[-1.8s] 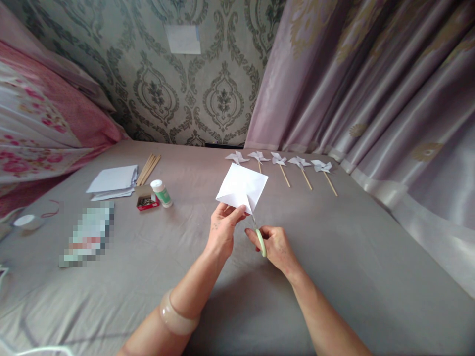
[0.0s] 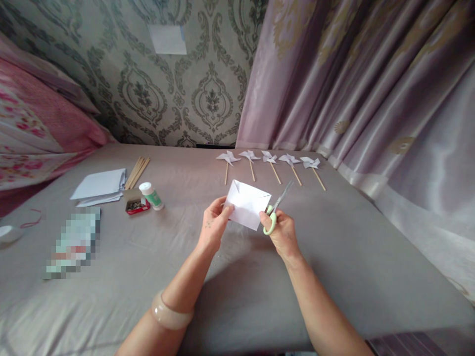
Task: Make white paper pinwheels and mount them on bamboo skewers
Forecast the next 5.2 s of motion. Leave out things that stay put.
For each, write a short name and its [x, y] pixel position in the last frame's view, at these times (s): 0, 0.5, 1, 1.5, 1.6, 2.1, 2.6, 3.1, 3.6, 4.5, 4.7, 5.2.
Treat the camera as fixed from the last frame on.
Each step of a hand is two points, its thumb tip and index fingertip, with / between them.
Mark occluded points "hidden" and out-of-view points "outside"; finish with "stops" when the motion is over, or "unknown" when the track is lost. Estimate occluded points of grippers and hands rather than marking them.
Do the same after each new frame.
white paper square: [247, 205] [252, 198] [251, 196] [220, 181] [220, 182] [222, 182] [222, 182] [222, 181] [222, 181] [228, 184] [230, 185] [233, 185]
green-handled scissors: [274, 211] [279, 211] [278, 210] [245, 235] [244, 235] [245, 235] [245, 234] [245, 232] [245, 232] [247, 231] stops
left hand: [237, 205]/[234, 200] [244, 206]/[243, 204] [254, 217]/[252, 215] [228, 200]/[224, 205] [228, 200]/[225, 205] [230, 201]/[228, 204] [230, 201]/[228, 204] [231, 201]/[228, 204] [231, 200]/[228, 205] [236, 203]/[233, 202] [237, 204]/[236, 204] [239, 205]/[238, 205]
right hand: [260, 213]/[266, 221] [264, 210]/[266, 217] [264, 210]/[266, 218] [231, 243]/[247, 248] [231, 244]/[247, 249] [232, 241]/[248, 249] [231, 241]/[247, 249] [232, 239]/[248, 248] [232, 237]/[248, 249] [234, 235]/[249, 246] stops

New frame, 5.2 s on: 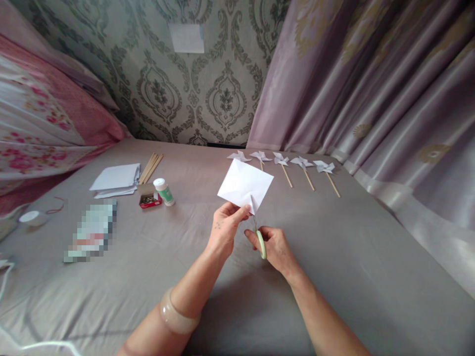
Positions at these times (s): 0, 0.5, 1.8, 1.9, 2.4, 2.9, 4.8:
white paper square: [246, 186] [246, 185] [242, 191] [241, 192] [250, 200] [245, 199] [243, 211]
green-handled scissors: [258, 231] [258, 232] [255, 231] [254, 231] [265, 239] [290, 253] hidden
left hand: [251, 206]/[249, 206] [252, 207]/[250, 207] [236, 199]/[230, 206] [235, 200]/[228, 205] [241, 208]/[237, 208] [237, 207]/[235, 204] [235, 205]/[232, 209]
right hand: [244, 235]/[257, 246] [244, 235]/[256, 245] [243, 231]/[256, 248] [245, 232]/[256, 249] [256, 240]/[265, 258] [281, 260]/[298, 273] unknown

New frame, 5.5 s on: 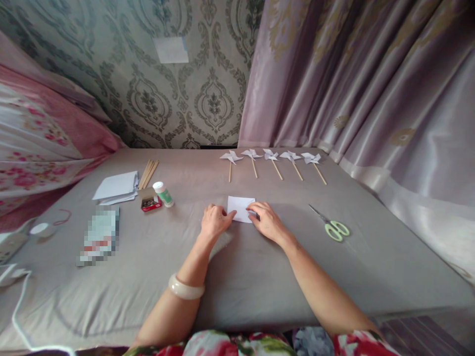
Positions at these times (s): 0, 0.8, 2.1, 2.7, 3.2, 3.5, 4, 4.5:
white and green glue stick: [163, 194] [161, 196] [240, 205] [261, 193] [245, 197] stops
left hand: [232, 210]/[225, 217] [166, 198]/[153, 196] [246, 211]/[242, 206] [245, 227]/[244, 221] [243, 226]/[244, 221] [243, 226]/[242, 220] stops
right hand: [251, 214]/[245, 211] [258, 209]/[254, 204] [249, 204]/[244, 209] [265, 190]/[270, 189] [241, 198]/[243, 191] [238, 201]/[241, 194] [239, 200]/[242, 199] [241, 205]/[240, 203]

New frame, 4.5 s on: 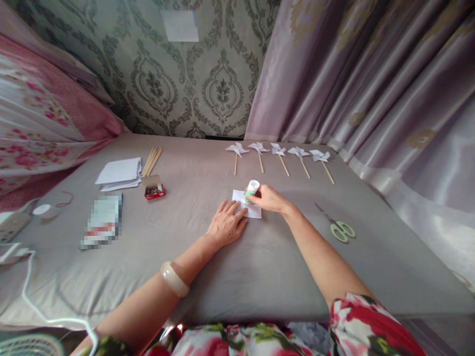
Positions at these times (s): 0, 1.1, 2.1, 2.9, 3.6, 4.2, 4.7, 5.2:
white and green glue stick: [252, 191] [250, 191] [265, 187] [251, 192] stops
right hand: [246, 198]/[245, 196] [245, 196]/[247, 193] [257, 189]/[259, 187] [246, 197]/[248, 196] stops

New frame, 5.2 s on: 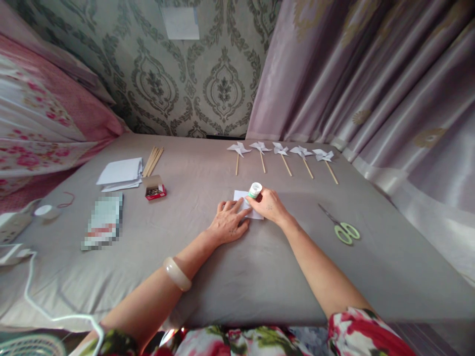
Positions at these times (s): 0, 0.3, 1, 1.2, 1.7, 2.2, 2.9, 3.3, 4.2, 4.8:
white and green glue stick: [254, 192] [253, 192] [254, 192] [251, 191] [252, 192] [271, 182] [238, 232] [212, 214] [167, 182] [170, 182]
left hand: [248, 222]/[252, 211] [248, 222]/[252, 212] [248, 222]/[253, 211] [248, 222]/[252, 211] [247, 222]/[252, 211] [247, 222]/[252, 211] [245, 249]/[241, 235] [217, 219]/[212, 217] [175, 187]/[172, 189] [178, 186]/[172, 188]
right hand: [247, 198]/[249, 197] [246, 198]/[249, 197] [246, 198]/[249, 198] [247, 198]/[250, 198] [246, 198]/[250, 198] [265, 182]/[267, 180] [242, 226]/[235, 229] [236, 234]/[231, 243] [238, 245]/[236, 246] [263, 208]/[258, 206]

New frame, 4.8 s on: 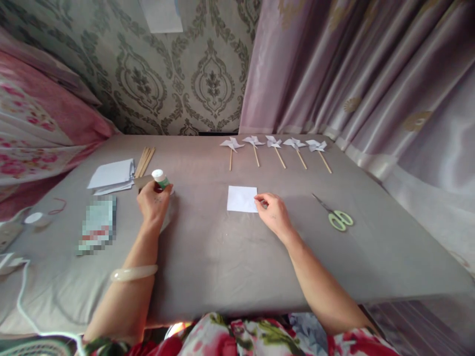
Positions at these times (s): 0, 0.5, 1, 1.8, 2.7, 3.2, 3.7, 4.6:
white paper square: [242, 199] [242, 199] [242, 199] [235, 203] stops
left hand: [170, 186]/[165, 189] [170, 186]/[165, 190] [170, 188]/[163, 188] [232, 220]/[235, 216] [233, 222]/[233, 225] [235, 223]/[234, 226] [234, 222]/[237, 220] [234, 220]/[237, 216]
right hand: [256, 202]/[252, 200] [244, 212]/[242, 211] [243, 212]/[242, 213] [246, 215]/[241, 219] [240, 218]/[239, 223] [239, 215]/[238, 217] stops

